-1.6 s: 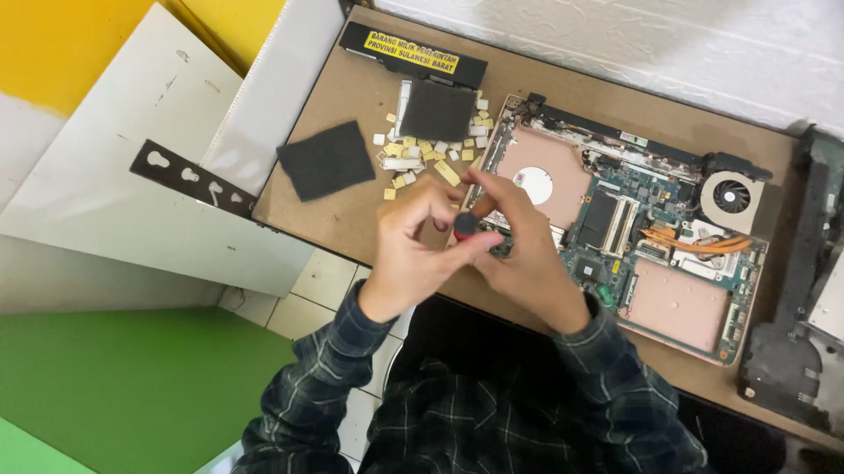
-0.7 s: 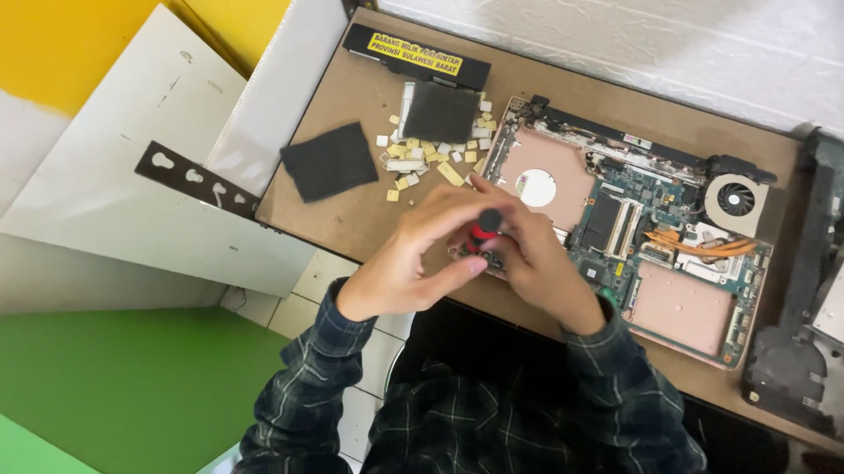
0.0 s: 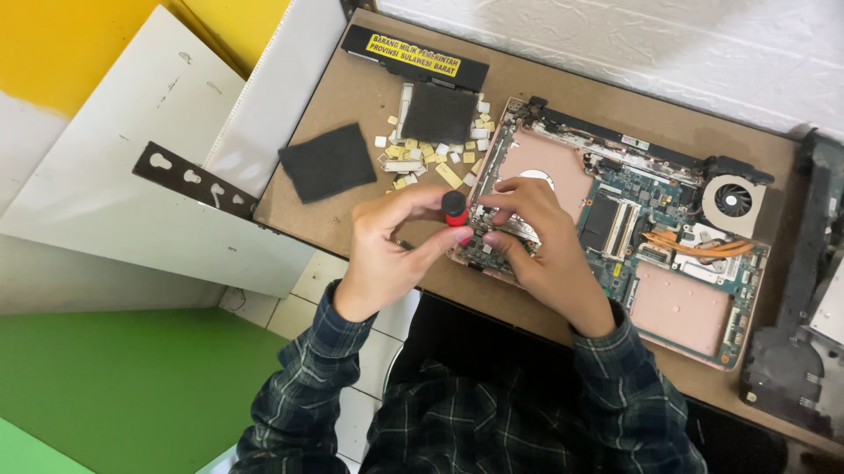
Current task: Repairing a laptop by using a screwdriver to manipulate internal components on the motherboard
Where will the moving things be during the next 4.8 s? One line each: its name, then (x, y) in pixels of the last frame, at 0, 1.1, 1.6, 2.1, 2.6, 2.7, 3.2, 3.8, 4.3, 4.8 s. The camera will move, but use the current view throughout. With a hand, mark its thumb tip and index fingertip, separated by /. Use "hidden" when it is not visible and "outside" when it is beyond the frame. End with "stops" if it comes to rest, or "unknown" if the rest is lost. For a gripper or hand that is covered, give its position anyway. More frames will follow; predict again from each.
red and black screwdriver: (456, 216) (438, 221) (436, 222) (427, 222) (421, 221) (421, 221) (466, 230) (602, 252) (574, 262) (565, 262)
left hand: (470, 230)/(460, 199) (453, 229)/(439, 200) (448, 229)/(435, 197) (435, 228)/(422, 198) (432, 227)/(419, 196) (431, 226)/(418, 196) (468, 232)/(452, 197) (465, 248)/(472, 251) (471, 250)/(471, 255) (472, 248)/(473, 254)
right hand: (482, 234)/(480, 199) (462, 250)/(467, 256) (464, 257)/(470, 254) (466, 254)/(470, 254) (465, 257)/(474, 256) (466, 256)/(475, 255) (471, 269)/(468, 237) (587, 273)/(577, 259) (573, 272)/(565, 260) (570, 272)/(561, 261)

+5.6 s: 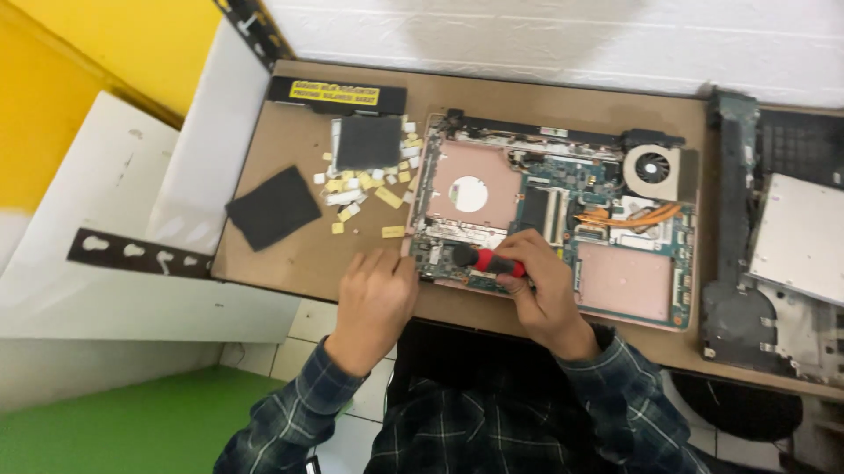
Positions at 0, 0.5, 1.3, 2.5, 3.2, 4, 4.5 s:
red and black screwdriver: (493, 263) (369, 258) (353, 262) (431, 257) (346, 248) (338, 253) (341, 253)
left hand: (406, 271)/(408, 273) (394, 262)/(395, 250) (373, 263)/(369, 253) (408, 277)/(396, 216) (356, 242)/(348, 224) (352, 248)/(343, 233) (357, 249)/(348, 234)
right hand: (497, 272)/(492, 260) (434, 284)/(437, 248) (449, 273)/(453, 247) (416, 269)/(407, 261) (410, 276)/(413, 271) (409, 270)/(419, 265) (414, 272)/(420, 265)

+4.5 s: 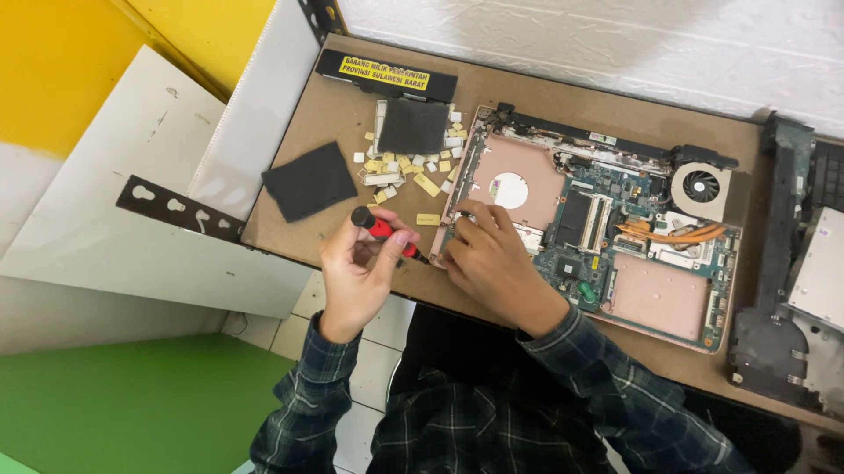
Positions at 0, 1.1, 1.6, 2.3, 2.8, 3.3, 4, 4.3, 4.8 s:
red and black screwdriver: (389, 233) (400, 244) (414, 251) (442, 234) (427, 236) (423, 240) (439, 222) (437, 232) (449, 235)
left hand: (405, 231)/(398, 215) (418, 242)/(410, 228) (444, 249)/(435, 240) (450, 253)/(462, 193) (469, 239)/(417, 236) (465, 238)/(437, 234) (456, 245)/(470, 192) (459, 241)/(433, 234) (474, 250)/(452, 235)
right hand: (447, 262)/(455, 255) (480, 252)/(479, 251) (476, 253)/(475, 248) (443, 250)/(438, 246) (420, 255)/(425, 246) (417, 261)/(421, 269) (443, 234)/(424, 227) (438, 266)/(421, 228) (433, 259)/(429, 235)

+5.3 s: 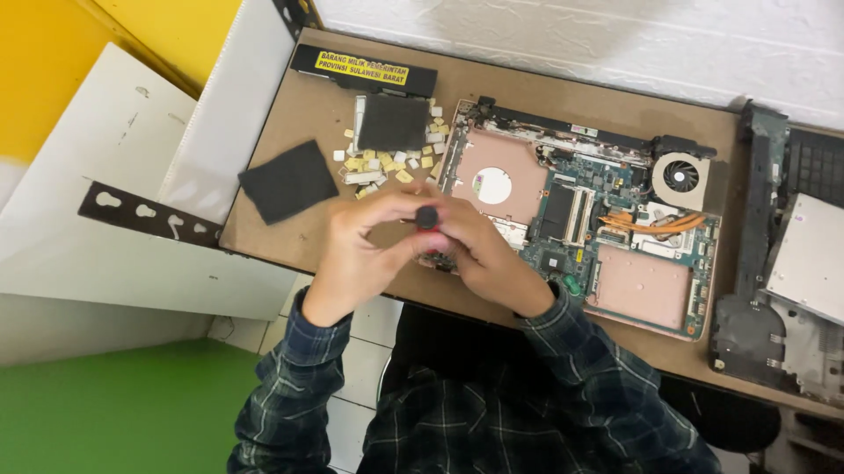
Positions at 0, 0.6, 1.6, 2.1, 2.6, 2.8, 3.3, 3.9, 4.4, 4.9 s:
red and black screwdriver: (429, 225) (420, 230) (648, 230) (645, 233) stops
left hand: (452, 244)/(445, 215) (444, 241)/(415, 230) (426, 246)/(425, 261) (439, 252)/(431, 260) (444, 251)/(440, 258) (445, 248)/(441, 253) (435, 246)/(435, 247) (438, 266)/(431, 255) (431, 254)/(432, 259) (443, 258)/(436, 261)
right hand: (423, 243)/(415, 240) (408, 272)/(406, 229) (616, 239)/(606, 226) (605, 240)/(603, 226) (605, 242)/(600, 227) (606, 242)/(600, 228) (603, 241)/(598, 227) stops

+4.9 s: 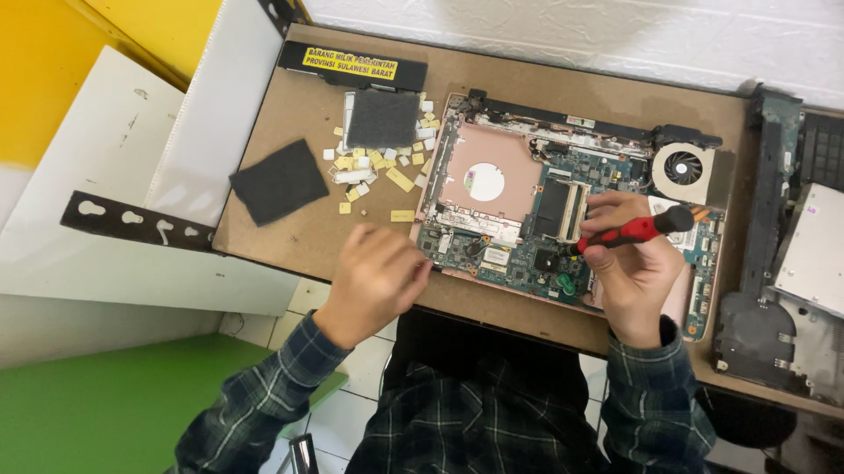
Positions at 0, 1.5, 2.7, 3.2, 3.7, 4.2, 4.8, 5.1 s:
red and black screwdriver: (628, 233) (414, 252) (472, 246) (487, 235) (476, 238) (480, 228) (491, 235) (471, 247)
left hand: (429, 260)/(421, 263) (428, 254)/(435, 247) (502, 278)/(475, 235) (502, 255)/(490, 230) (481, 255)/(501, 229) (487, 260)/(509, 213) (484, 239)/(515, 212) (513, 268)/(484, 220)
right hand: (586, 242)/(585, 226) (598, 265)/(587, 261) (467, 256)/(467, 244) (453, 285)/(457, 266) (473, 258)/(464, 265) (495, 250)/(484, 251) (477, 253)/(463, 234) (458, 260)/(465, 253)

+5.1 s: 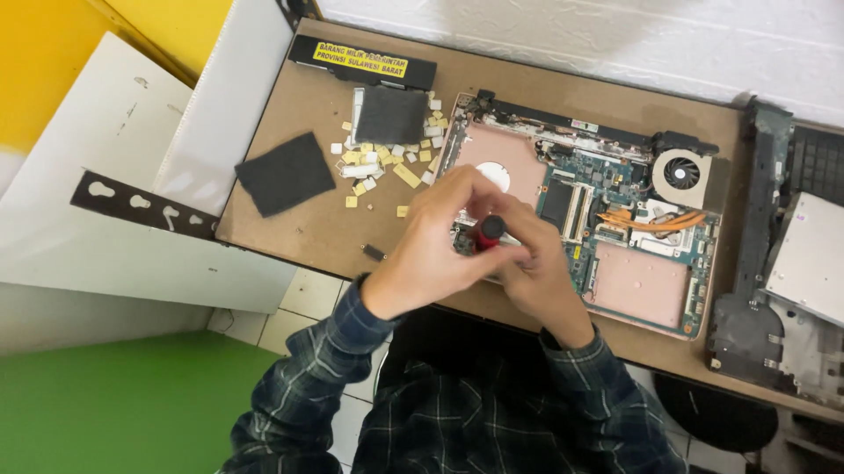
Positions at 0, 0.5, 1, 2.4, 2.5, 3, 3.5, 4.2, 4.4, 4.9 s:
red and black screwdriver: (488, 236) (486, 229) (496, 236) (498, 229) (492, 235) (493, 230) (526, 223) (584, 202) (598, 201) (588, 204)
left hand: (531, 254)/(504, 208) (530, 249)/(504, 222) (526, 249)/(513, 220) (513, 249)/(519, 210) (515, 256)/(504, 218) (511, 245)/(514, 220) (482, 221)/(483, 183) (493, 247)/(493, 234) (448, 229)/(451, 218) (373, 241)/(377, 240)
right hand: (472, 249)/(479, 243) (471, 234)/(471, 225) (473, 252)/(481, 229) (475, 253)/(483, 238) (472, 250)/(480, 241) (478, 248)/(477, 236) (508, 239)/(506, 223) (575, 213)/(560, 196) (588, 212)/(575, 194) (580, 211)/(567, 196)

